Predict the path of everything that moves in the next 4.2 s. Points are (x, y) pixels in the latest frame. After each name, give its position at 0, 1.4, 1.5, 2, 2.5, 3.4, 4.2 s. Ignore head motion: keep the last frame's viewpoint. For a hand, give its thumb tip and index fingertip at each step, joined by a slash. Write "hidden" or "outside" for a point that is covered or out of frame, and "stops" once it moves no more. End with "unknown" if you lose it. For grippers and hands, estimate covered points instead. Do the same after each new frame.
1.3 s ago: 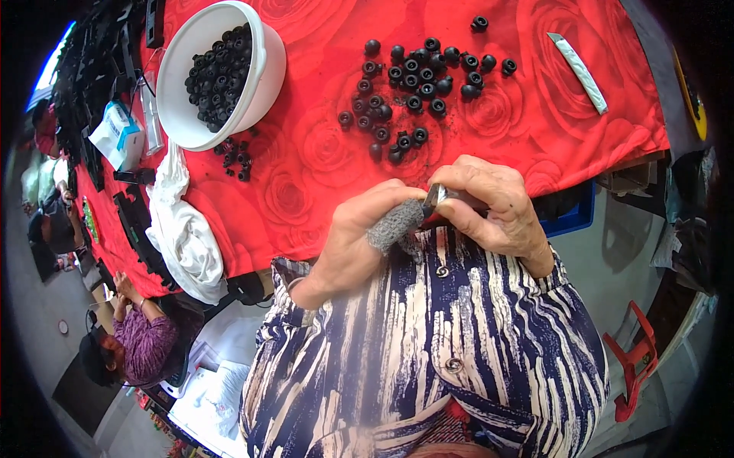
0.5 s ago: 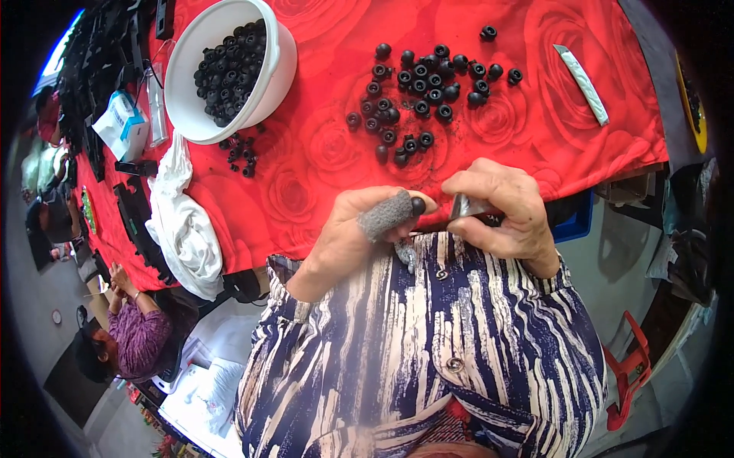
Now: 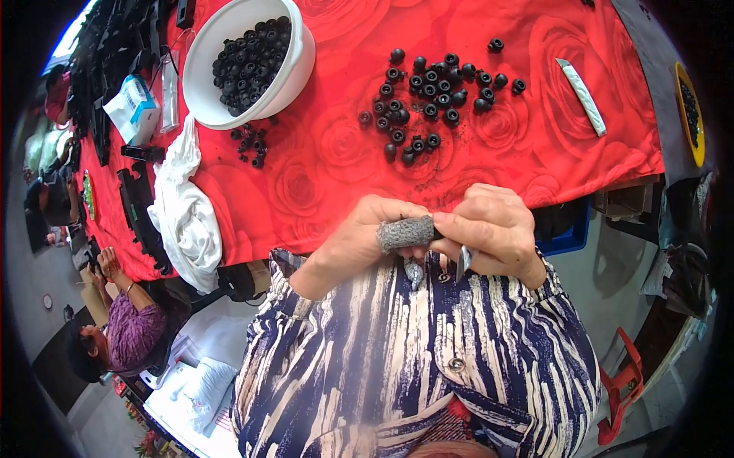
small knife with wrapped handle: (463, 261) (477, 215) (478, 209) (471, 262) (481, 265) (457, 198) (449, 200)
black plastic ball cap: (436, 228) (440, 214) (444, 209) (447, 243) (446, 231) (434, 209) (435, 212)
left hand: (421, 226)/(438, 228) (433, 231)/(437, 198) (436, 229)/(440, 198) (436, 220)/(447, 224) (427, 225)/(446, 219) (419, 215)/(434, 198) (418, 216)/(432, 198)
right hand: (432, 251)/(436, 222) (442, 233)/(447, 205) (441, 228)/(447, 202) (440, 256)/(442, 220) (440, 245)/(447, 217) (460, 207)/(454, 186) (451, 210)/(448, 189)

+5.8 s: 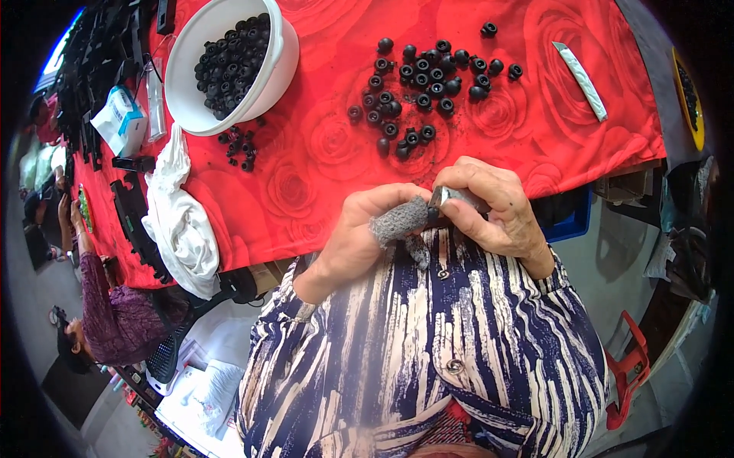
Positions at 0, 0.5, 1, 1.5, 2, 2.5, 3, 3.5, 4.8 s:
small knife with wrapped handle: (442, 197) (442, 197) (469, 199) (475, 243) (490, 186) (478, 187) (480, 194) (467, 211) (465, 207)
black plastic ball cap: (431, 212) (431, 211) (425, 201) (398, 192) (224, 96) hidden hidden hidden hidden
black plastic ball cap: (383, 145) (383, 145) (383, 145) (383, 145) (383, 145) (378, 141) (408, 186) (431, 200) (435, 212)
left hand: (413, 212)/(433, 201) (412, 210)/(434, 202) (407, 199)/(424, 190) (372, 192)/(383, 179) (222, 106)/(207, 90) (374, 150)/(375, 129) (392, 182)/(412, 168) (412, 190)/(426, 186) (426, 221)/(440, 202)
right hand: (445, 206)/(441, 188) (445, 207)/(440, 188) (449, 223)/(447, 188) (438, 212)/(445, 200) (463, 167)/(471, 159) (455, 171)/(464, 162) (450, 184)/(454, 161) (434, 215)/(430, 182) (461, 223)/(457, 188)

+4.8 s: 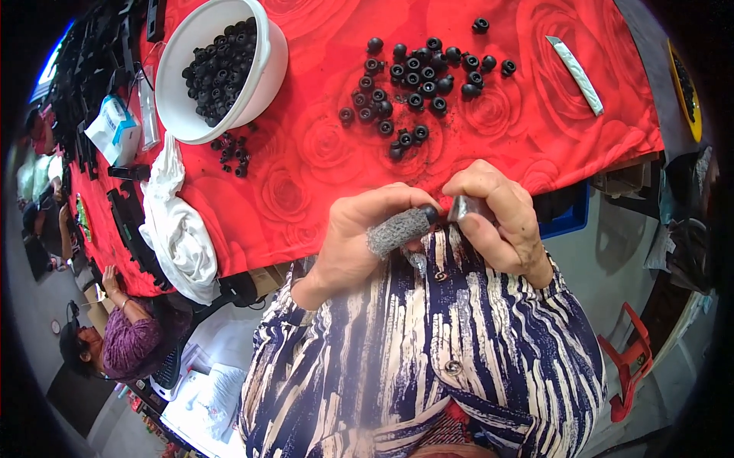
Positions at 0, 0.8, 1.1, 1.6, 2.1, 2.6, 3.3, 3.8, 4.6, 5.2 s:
small knife with wrapped handle: (460, 207) (442, 203) (442, 206) (464, 198) (473, 247) (483, 182) (476, 182) (475, 180) (463, 204) (470, 223)
black plastic ball cap: (429, 214) (435, 218) (434, 217) (418, 199) (423, 214) hidden hidden hidden hidden hidden
black plastic ball cap: (346, 116) (346, 116) (346, 116) (346, 116) (346, 116) (346, 116) (352, 117) (356, 118) (424, 191) (433, 210)
left hand: (421, 222)/(434, 203) (417, 223)/(430, 202) (417, 218)/(433, 201) (399, 197)/(418, 185) (405, 212)/(417, 200) (163, 101)/(153, 83) (344, 118)/(340, 105) (344, 136)/(348, 113) (396, 183)/(417, 168) (416, 206)/(428, 193)
right hand: (456, 224)/(452, 188) (445, 214)/(440, 191) (444, 214)/(439, 190) (446, 209)/(445, 174) (433, 223)/(436, 211) (456, 165)/(463, 154) (456, 164)/(460, 153) (451, 168)/(458, 155) (432, 200)/(431, 173) (436, 220)/(432, 194)

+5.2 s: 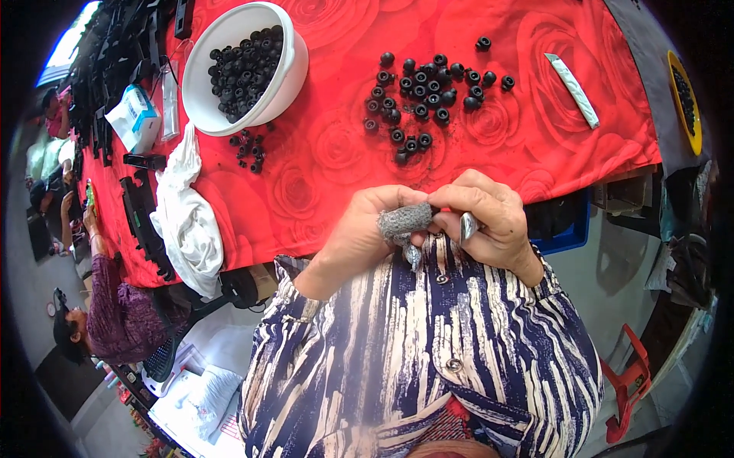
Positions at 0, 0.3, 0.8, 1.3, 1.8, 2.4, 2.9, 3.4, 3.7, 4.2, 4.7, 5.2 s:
small knife with wrapped handle: (468, 226) (471, 221) (483, 243) (483, 211) (453, 203) (447, 201) (443, 204) (449, 185) (438, 192) (440, 194) (440, 192) (437, 220)
black plastic ball cap: (434, 211) (436, 209) (440, 213) (434, 211) (432, 212) (432, 210) (430, 211) (426, 198) (426, 203) (429, 204) (429, 201) (420, 193)
left hand: (418, 209)/(430, 199) (421, 208)/(436, 202) (421, 212)/(443, 204) (421, 215)/(438, 201) (419, 217)/(433, 198) (416, 219)/(431, 197) (415, 214)/(429, 196) (412, 205)/(425, 187) (411, 208)/(425, 190) (413, 207)/(427, 189) (412, 205)/(426, 188) (403, 193)/(417, 180)
right hand: (436, 222)/(433, 196) (436, 219)/(434, 195) (438, 230)/(443, 205) (454, 233)/(457, 191) (454, 215)/(443, 193) (450, 214)/(442, 191) (446, 214)/(443, 193) (451, 194)/(449, 172) (443, 201)/(440, 181) (442, 209)/(441, 184) (444, 201)/(441, 181) (440, 230)/(439, 208)

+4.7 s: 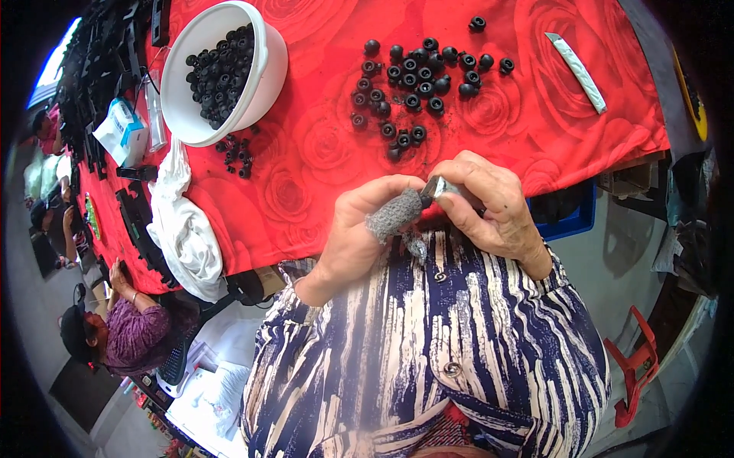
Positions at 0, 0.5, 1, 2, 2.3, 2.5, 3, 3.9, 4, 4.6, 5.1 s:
small knife with wrapped handle: (437, 188) (434, 218) (450, 220) (472, 212) (470, 219) (467, 252) (475, 254) (462, 229) (449, 226) (460, 201) (437, 176)
black plastic ball cap: (424, 199) (415, 191) (423, 201) (433, 203) (430, 212) (436, 229) (435, 215) (423, 200) (422, 194) (414, 177) (417, 186)
left hand: (407, 204)/(422, 184) (397, 191)/(412, 176) (406, 201)/(424, 205) (422, 220)/(420, 188) (417, 225)/(418, 195) (416, 223)/(427, 210) (416, 215)/(433, 199) (401, 204)/(419, 184) (399, 196)/(418, 179) (393, 176)/(417, 168) (395, 193)/(412, 171)
right hand: (441, 197)/(437, 176) (439, 228)/(436, 205) (423, 218)/(420, 191) (437, 218)/(445, 192) (431, 225)/(435, 199) (428, 242)/(431, 218) (433, 230)/(436, 207) (428, 219)/(429, 182) (424, 213)/(420, 177) (435, 210)/(438, 180) (436, 186)/(434, 163)

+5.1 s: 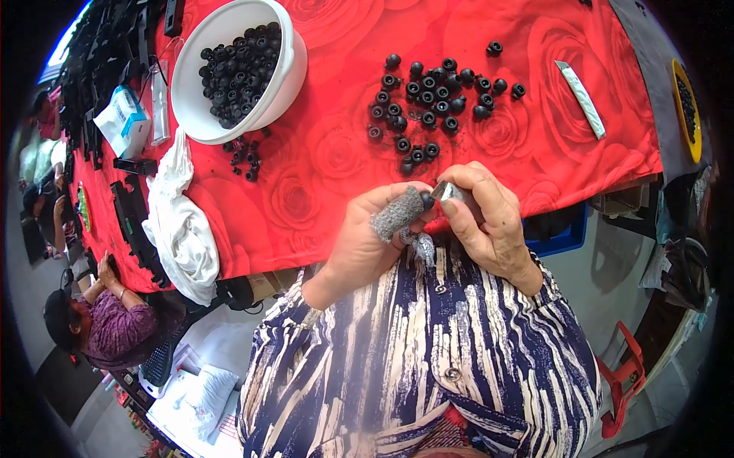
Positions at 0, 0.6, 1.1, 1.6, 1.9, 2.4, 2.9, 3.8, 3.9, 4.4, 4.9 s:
small knife with wrapped handle: (446, 191) (441, 191) (446, 186) (443, 191) (430, 214) (439, 188) (452, 214) (477, 197) (471, 187) (456, 173) (457, 176)
black plastic ball cap: (427, 200) (424, 199) (425, 196) (425, 199) (421, 194) (424, 198) (435, 198) (366, 207) (309, 187) hidden hidden
left hand: (406, 206)/(422, 185) (405, 201)/(420, 184) (404, 195)/(421, 184) (406, 199)/(422, 185) (405, 194)/(420, 183) (406, 196)/(421, 186) (419, 194)/(435, 197) (345, 219)/(359, 200) (297, 198)/(306, 177) (232, 110)/(224, 84) (371, 153)/(366, 137)
right hand: (445, 202)/(444, 179) (440, 201)/(441, 179) (443, 197)/(445, 176) (441, 200)/(442, 182) (433, 219)/(433, 200) (440, 198)/(441, 180) (427, 217)/(431, 189) (452, 171)/(459, 171) (451, 168)/(457, 167) (446, 166)/(452, 157) (445, 171)/(453, 159)

